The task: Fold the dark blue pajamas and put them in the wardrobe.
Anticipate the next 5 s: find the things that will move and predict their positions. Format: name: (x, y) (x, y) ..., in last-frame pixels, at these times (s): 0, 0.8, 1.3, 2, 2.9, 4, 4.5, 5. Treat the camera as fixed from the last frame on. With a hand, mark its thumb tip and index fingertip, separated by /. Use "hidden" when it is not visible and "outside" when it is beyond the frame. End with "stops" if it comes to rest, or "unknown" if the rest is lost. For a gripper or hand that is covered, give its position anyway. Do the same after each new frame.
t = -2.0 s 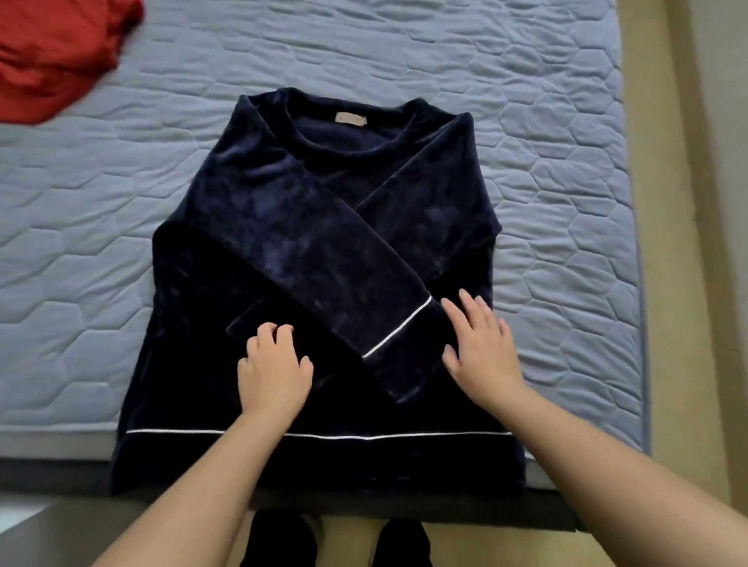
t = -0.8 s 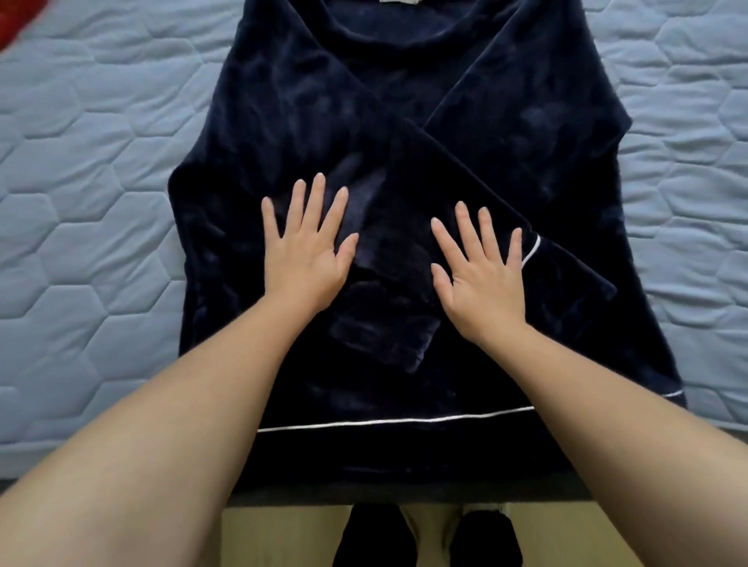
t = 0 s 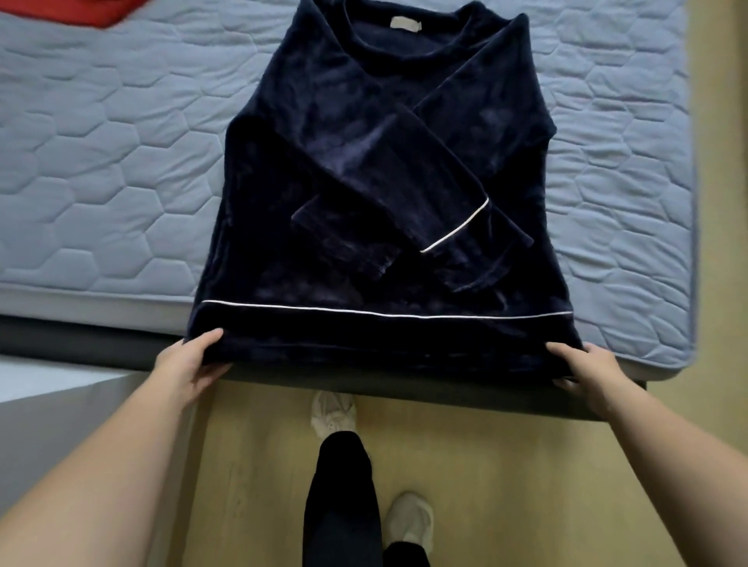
dark blue pajama top: (388, 193) (391, 249) (409, 298) (390, 196) (393, 207) (388, 203) (382, 203) (384, 194)
left hand: (224, 335)/(219, 335) (173, 399)/(174, 393) (3, 343)/(13, 340) (304, 197)/(302, 155) (285, 98)/(289, 89) (259, 247)/(229, 219) (205, 246)/(196, 255) (375, 213)/(379, 175)
right hand: (545, 346)/(549, 349) (598, 415)/(600, 411) outside (442, 233)/(450, 194) (514, 108)/(519, 102) (522, 258)/(543, 224) (566, 290)/(570, 301) (401, 215)/(411, 179)

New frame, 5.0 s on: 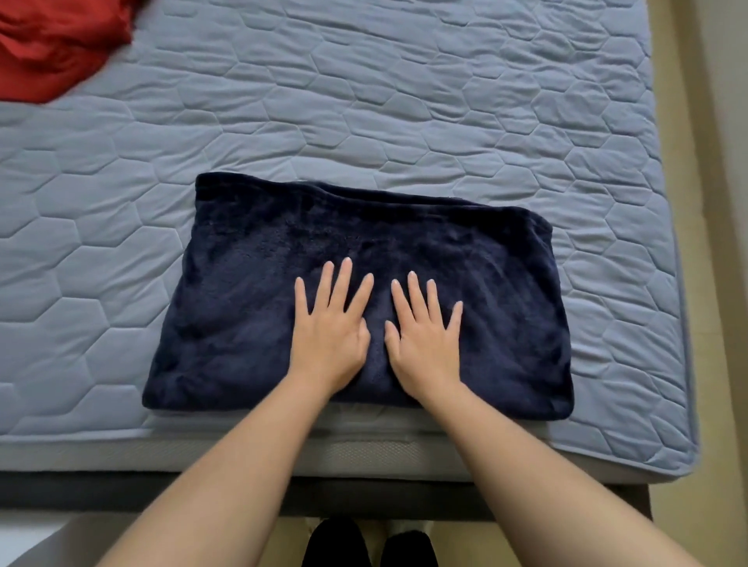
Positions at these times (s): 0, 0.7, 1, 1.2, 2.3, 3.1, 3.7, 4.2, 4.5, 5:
dark blue pajama top: (365, 299) (365, 299) (365, 299) (365, 299) (354, 300) (364, 302) outside (398, 306) (397, 285) (396, 296)
left hand: (359, 323)/(363, 278) (337, 247)/(331, 206) (270, 231)/(249, 202) (279, 263)/(259, 221) (352, 356)/(352, 374) (332, 346)/(329, 337) outside/(261, 69) (335, 319)/(307, 310) (305, 249)/(299, 241) (300, 205)/(287, 176)
right hand: (388, 323)/(397, 281) (399, 258)/(404, 223) (465, 258)/(479, 230) (465, 262)/(484, 229) (382, 257)/(379, 222) (388, 204)/(397, 199) (562, 123)/(539, 135) (476, 323)/(466, 325) (483, 267)/(484, 251) (406, 241)/(413, 187)

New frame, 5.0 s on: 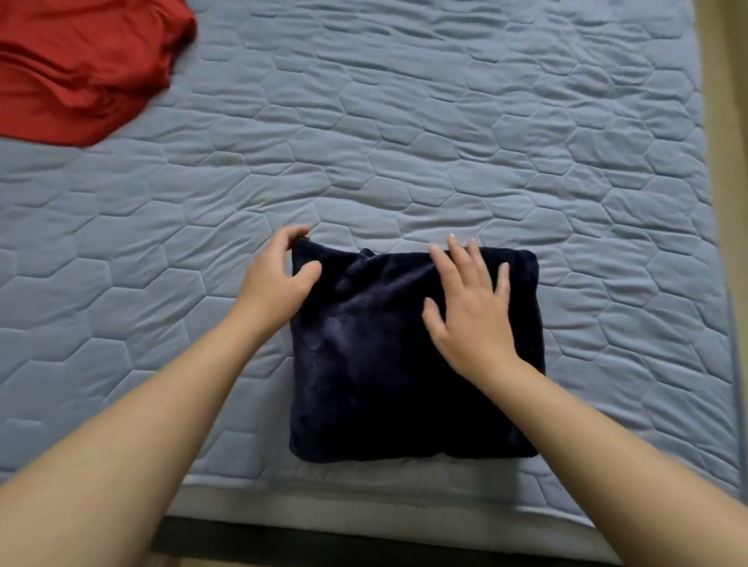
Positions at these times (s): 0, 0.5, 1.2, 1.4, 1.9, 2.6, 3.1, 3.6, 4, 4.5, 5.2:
dark blue pajama top: (415, 353) (418, 364) (409, 352) (410, 347) (410, 347) (410, 347) (410, 347) (392, 348) (382, 375) (407, 372) (410, 359)
left hand: (319, 261)/(308, 228) (298, 302)/(314, 285) (302, 242)/(288, 239) (311, 244)/(280, 217) (361, 338)/(341, 295) (368, 318)/(362, 266) (345, 304)/(303, 267) (386, 282)/(372, 336) (506, 360)/(523, 341) (391, 365)/(424, 330) (386, 300)/(378, 259)
right hand: (428, 299)/(436, 244) (391, 320)/(380, 286) (371, 269)/(376, 247) (387, 307)/(384, 267) (398, 318)/(382, 280) (410, 351)/(413, 303) (409, 346)/(411, 303) (418, 242)/(380, 283) (526, 311)/(476, 332) (501, 351)/(507, 366) (511, 315)/(516, 316)

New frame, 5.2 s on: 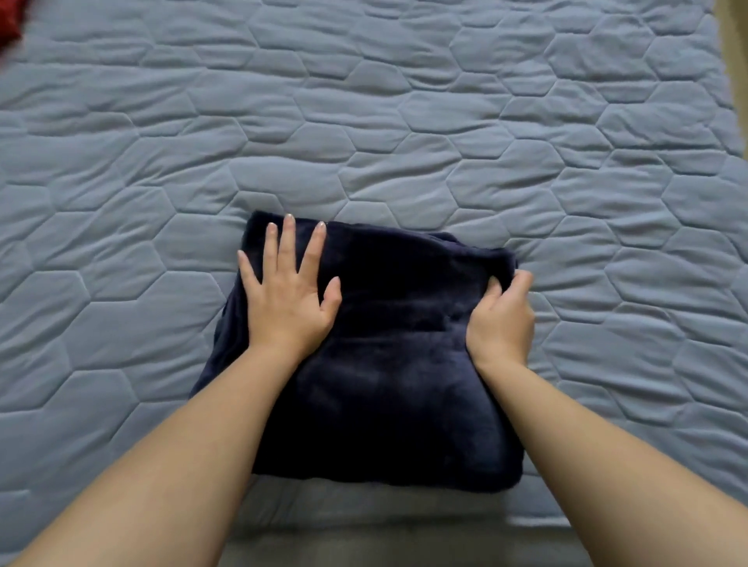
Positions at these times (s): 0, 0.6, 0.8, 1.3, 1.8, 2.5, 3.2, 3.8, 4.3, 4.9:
dark blue pajama top: (374, 353) (354, 356) (354, 356) (356, 372) hidden hidden hidden hidden hidden hidden
left hand: (334, 281)/(318, 230) (337, 349)/(341, 290) (307, 346)/(286, 277) (239, 332)/(219, 313) unknown
right hand: (497, 280)/(504, 282) (398, 353)/(406, 301) (440, 337)/(491, 294) (492, 347)/(508, 333) unknown

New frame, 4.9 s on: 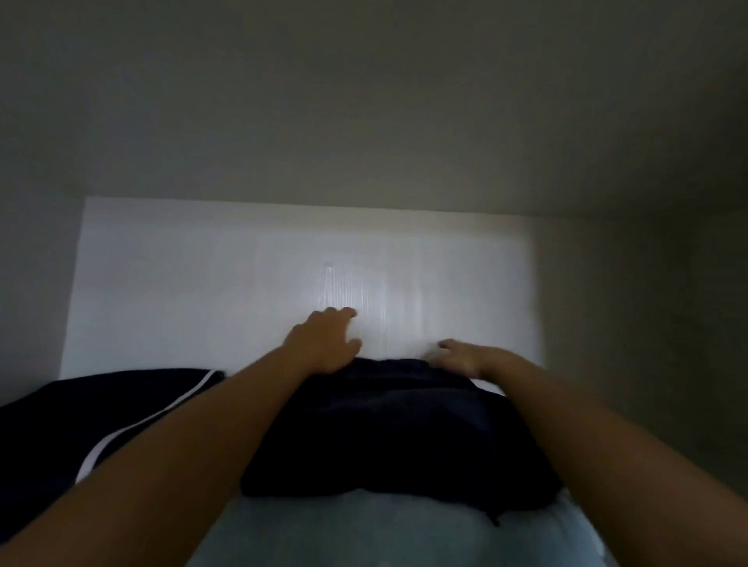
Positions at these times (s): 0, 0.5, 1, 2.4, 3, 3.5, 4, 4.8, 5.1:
dark blue pajama top: (397, 433) (392, 450) (381, 474) (377, 462) (398, 464) (402, 461) (405, 459) (391, 481) (370, 479)
left hand: (359, 346)/(348, 312) (370, 417)/(366, 386) (298, 473)/(322, 436) (313, 377)/(292, 375) (306, 392)/(288, 417) unknown
right hand: (426, 365)/(436, 348) (421, 378)/(423, 377) (475, 507)/(427, 411) (458, 478)/(457, 408) (486, 398)/(498, 432) unknown

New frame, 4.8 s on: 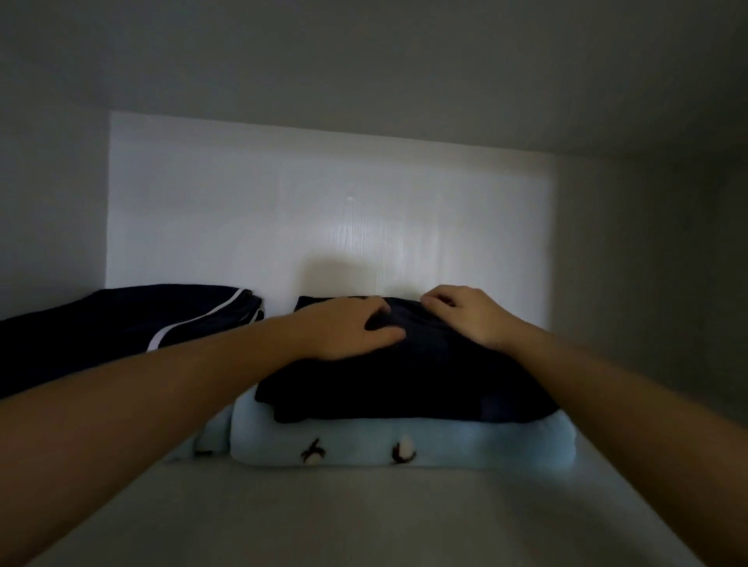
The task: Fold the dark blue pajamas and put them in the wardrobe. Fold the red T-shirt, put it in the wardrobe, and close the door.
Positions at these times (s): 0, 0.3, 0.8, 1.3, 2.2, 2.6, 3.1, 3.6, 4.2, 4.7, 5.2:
dark blue pajama top: (409, 367) (395, 358) (405, 365) (405, 365) hidden hidden hidden hidden hidden hidden hidden
left hand: (406, 333)/(393, 306) (326, 348)/(378, 308) (302, 368)/(352, 320) outside unknown
right hand: (422, 299)/(417, 304) (460, 406)/(433, 321) (480, 410)/(459, 327) unknown

